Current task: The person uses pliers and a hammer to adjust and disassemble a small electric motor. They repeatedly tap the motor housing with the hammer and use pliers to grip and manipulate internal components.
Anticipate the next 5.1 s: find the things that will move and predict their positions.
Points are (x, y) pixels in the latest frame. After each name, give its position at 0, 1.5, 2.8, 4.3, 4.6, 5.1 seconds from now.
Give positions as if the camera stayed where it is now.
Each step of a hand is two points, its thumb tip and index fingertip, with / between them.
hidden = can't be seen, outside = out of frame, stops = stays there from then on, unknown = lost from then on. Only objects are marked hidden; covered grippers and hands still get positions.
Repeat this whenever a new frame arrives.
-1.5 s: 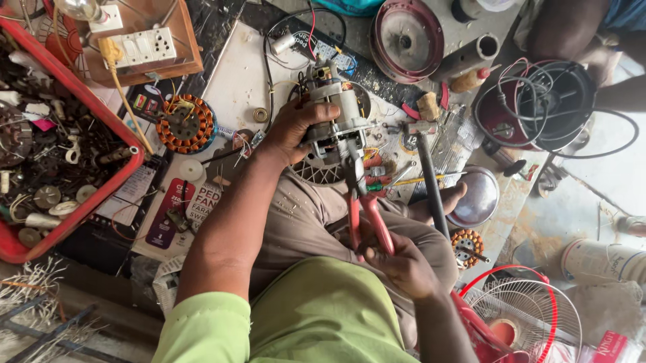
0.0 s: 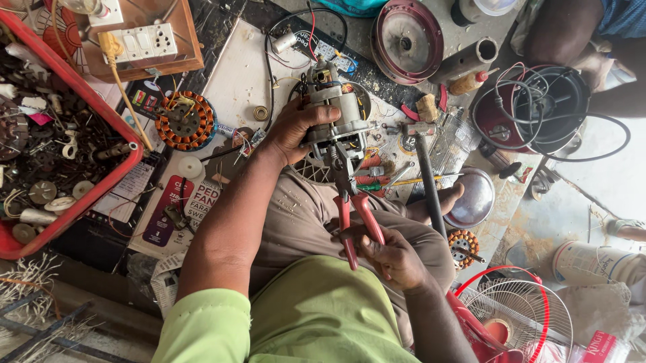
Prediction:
right hand: (366, 242)/(345, 235) (368, 235)/(348, 233) (363, 237)/(345, 234) (360, 235)/(344, 232) (357, 235)/(342, 234) (386, 231)/(349, 241)

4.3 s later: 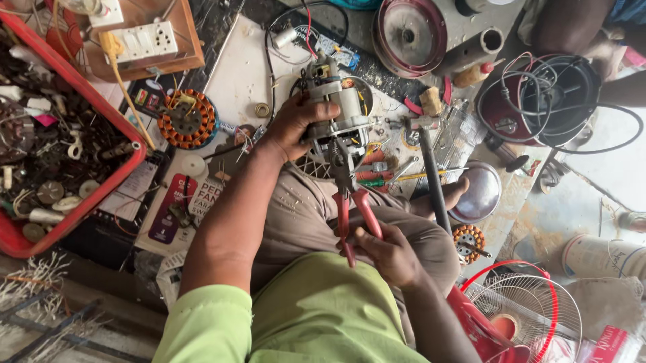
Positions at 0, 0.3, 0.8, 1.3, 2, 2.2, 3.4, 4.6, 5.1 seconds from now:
right hand: (362, 232)/(347, 229) (359, 231)/(344, 231) (388, 228)/(351, 238) (384, 225)/(355, 232) (390, 233)/(355, 239) (364, 231)/(351, 228) (361, 232)/(345, 227) (366, 239)/(348, 227) (389, 223)/(367, 240)

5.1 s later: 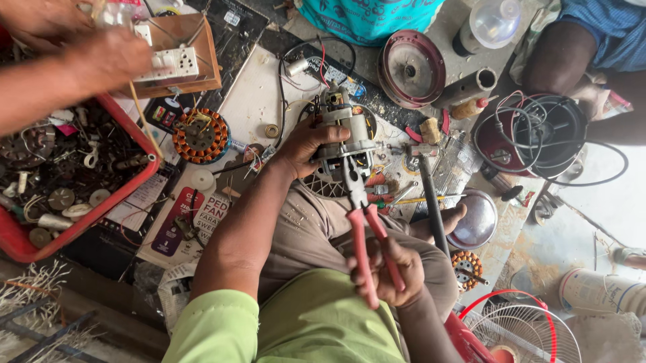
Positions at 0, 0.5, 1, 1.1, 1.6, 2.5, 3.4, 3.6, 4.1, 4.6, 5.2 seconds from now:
red-handled pliers: (361, 212) (352, 211) (361, 211) (352, 210) (360, 213) (351, 212) (335, 211) (355, 210) (343, 216) (349, 213) (355, 212)
right hand: (392, 240)/(371, 256) (372, 245)/(354, 246) (390, 245)/(363, 256) (366, 248)/(353, 248) (390, 243)/(372, 259) (365, 254)/(346, 241) (346, 248)/(331, 249) (371, 244)/(360, 265) (351, 248)/(332, 251) (364, 256)/(341, 245) (389, 244)/(352, 250)

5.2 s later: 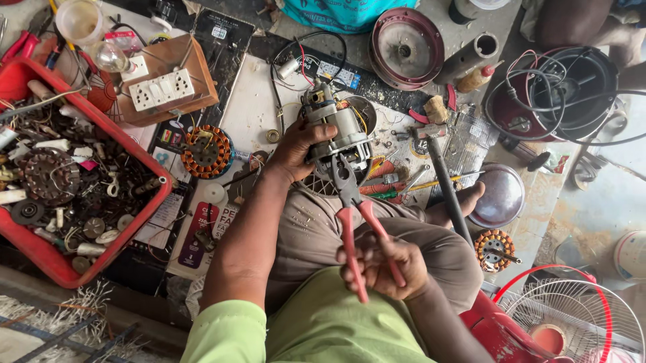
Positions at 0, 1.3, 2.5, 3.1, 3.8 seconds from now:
small grey electric motor: (333, 131) (335, 131) (334, 131) (341, 141) (440, 219)
red-handled pliers: (353, 209) (353, 208) (358, 211) (422, 201) hidden
left hand: (330, 130)/(336, 115) (331, 131)/(336, 114) (330, 132)/(337, 116) (336, 144)/(336, 110) (402, 270)/(456, 123)
right hand: (391, 237)/(355, 246) (378, 237)/(354, 244) (382, 242)/(354, 239) (418, 238)/(406, 232) (441, 224)/(403, 190)

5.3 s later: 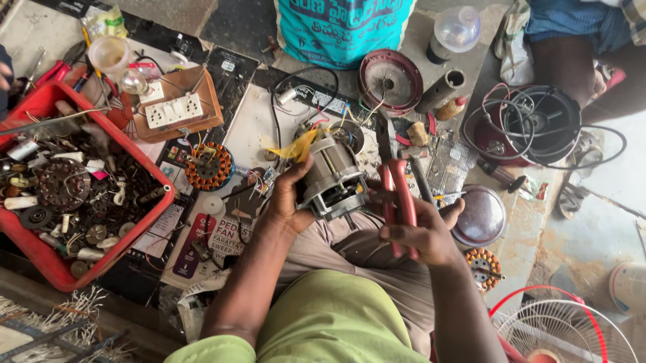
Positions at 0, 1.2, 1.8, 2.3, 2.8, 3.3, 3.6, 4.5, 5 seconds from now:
small grey electric motor: (329, 173) (317, 148) (320, 147) (319, 145) (324, 139) (328, 143) (328, 143) (312, 130) (320, 128)
red-handled pliers: (393, 169) (402, 208) (377, 198) (375, 198) (367, 196) (362, 198) (360, 194) (423, 203) (381, 212)
left hand: (301, 159)/(330, 152) (321, 130)/(313, 133) (333, 126)/(322, 121) (332, 124)/(324, 122) (337, 118)/(327, 118) (347, 125)/(312, 135) (356, 128)/(316, 122) (318, 113)/(323, 100) (325, 119)/(323, 103)
right hand: (391, 235)/(374, 196) (381, 258)/(385, 239) (382, 231)/(374, 220) (384, 229)/(379, 219) (358, 251)/(353, 240) (361, 242)/(362, 235) (357, 234)/(362, 226) (397, 249)/(395, 245) (376, 261)/(368, 241)

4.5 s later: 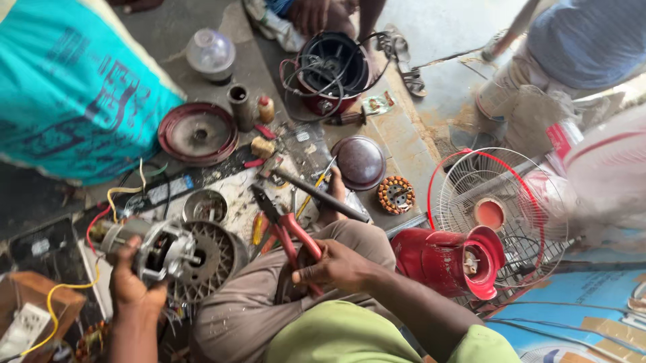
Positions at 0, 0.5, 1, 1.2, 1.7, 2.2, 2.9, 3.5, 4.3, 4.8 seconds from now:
small grey electric motor: (149, 250) (146, 250) (129, 253) (129, 255) (157, 259) (157, 255) (151, 262) (158, 268) (161, 263) (164, 265)
red-handled pliers: (284, 224) (268, 255) (210, 283) (207, 286) (226, 287) (219, 293) (236, 275) hidden hidden hidden
left hand: (135, 237)/(136, 217) (136, 246)/(130, 225) (122, 252)/(125, 226) (120, 256)/(123, 234) (146, 260)/(153, 236) (147, 257)/(155, 233) (140, 263)/(144, 239) (150, 265)/(154, 252) (163, 254)/(172, 232) (169, 259)/(162, 264)
right hand: (294, 280)/(295, 273) (297, 297)/(281, 285) (261, 315)/(231, 307) (262, 309)/(230, 304) (273, 306)/(260, 303) (273, 312)/(261, 317) (285, 301)/(262, 296) (280, 268)/(271, 256) (191, 256)/(193, 245) (201, 257)/(206, 253)

